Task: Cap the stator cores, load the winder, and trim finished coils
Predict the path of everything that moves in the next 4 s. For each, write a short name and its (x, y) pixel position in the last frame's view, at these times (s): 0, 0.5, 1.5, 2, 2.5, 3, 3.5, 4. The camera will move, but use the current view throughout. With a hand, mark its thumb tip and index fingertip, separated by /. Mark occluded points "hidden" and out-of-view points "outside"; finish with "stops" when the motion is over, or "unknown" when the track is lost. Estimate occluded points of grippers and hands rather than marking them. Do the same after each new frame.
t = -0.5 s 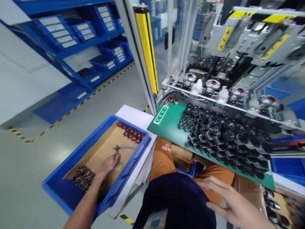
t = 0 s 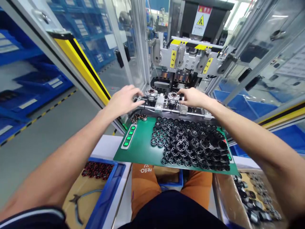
copper-wound stator: (152, 92) (153, 91) (138, 130) stops
copper-wound stator: (174, 95) (173, 96) (154, 118) (145, 130) stops
red-wound stator: (196, 99) (196, 99) (196, 99) (196, 99) (196, 100) (196, 100) (206, 78) (138, 139)
red-wound stator: (217, 103) (217, 103) (217, 103) (217, 103) (215, 104) (234, 94) (227, 199) (148, 148)
left hand: (143, 102)/(141, 98) (155, 99)/(151, 95) (135, 134)/(138, 132) (173, 108)/(173, 104) (198, 105)/(193, 101) (197, 106)/(193, 101) (206, 89)/(201, 84) (139, 144)/(137, 143)
right hand: (180, 102)/(178, 95) (169, 104)/(171, 100) unknown

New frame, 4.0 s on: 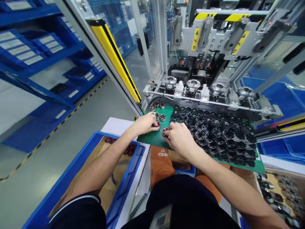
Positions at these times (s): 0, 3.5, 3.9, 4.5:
red-wound stator: (166, 133) (163, 122) stops
black-capped stator core: hidden (164, 140) (192, 100) (216, 82)
black-capped stator core: hidden (272, 170) (288, 118) (249, 88)
left hand: (157, 129)/(155, 128) (167, 157)/(175, 141) (196, 106)/(191, 96) (219, 87)/(219, 80)
right hand: (165, 137)/(169, 138) (259, 163)/(262, 162) (278, 124)/(284, 116) (241, 93)/(244, 87)

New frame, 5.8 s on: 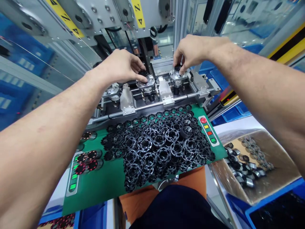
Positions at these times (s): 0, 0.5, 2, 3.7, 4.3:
black-capped stator core: hidden hidden hidden (81, 198) (103, 191)
black-capped stator core: hidden hidden hidden (240, 159) (227, 155)
left hand: (150, 80)/(142, 72) (153, 79)/(142, 71) (104, 148)/(104, 144) (88, 206)/(74, 195) (107, 190)/(103, 182)
right hand: (177, 76)/(177, 66) (178, 84)/(173, 73) (107, 142)/(106, 136) (237, 160)/(234, 150) (223, 158)/(226, 150)

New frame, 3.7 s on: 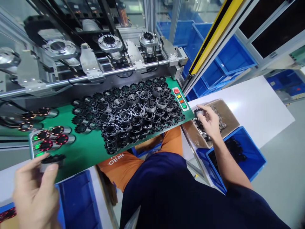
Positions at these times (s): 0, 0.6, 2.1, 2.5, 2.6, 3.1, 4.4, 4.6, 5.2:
black-capped stator core: (51, 162) (80, 158) outside outside outside stops
black-capped stator core: (200, 114) (193, 115) (64, 37) (59, 43) (63, 45) stops
left hand: (64, 169)/(40, 157) (84, 156)/(78, 152) outside (7, 67)/outside (13, 71)/outside outside outside outside (94, 165)/(85, 160)
right hand: (198, 114)/(197, 109) (189, 115)/(193, 111) (61, 50)/(53, 32) (64, 58)/(46, 35) (75, 67)/(47, 37) outside (121, 24)/(128, 23) (131, 8)/(136, 21) (182, 111)/(186, 105)

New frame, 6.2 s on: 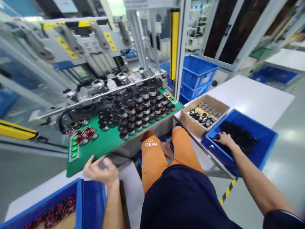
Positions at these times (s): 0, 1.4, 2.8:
left hand: (106, 157)/(105, 156) (209, 102)/(207, 100) (210, 109)/(213, 112)
right hand: (212, 137)/(215, 134) (211, 132)/(211, 132) (210, 117)/(211, 111)

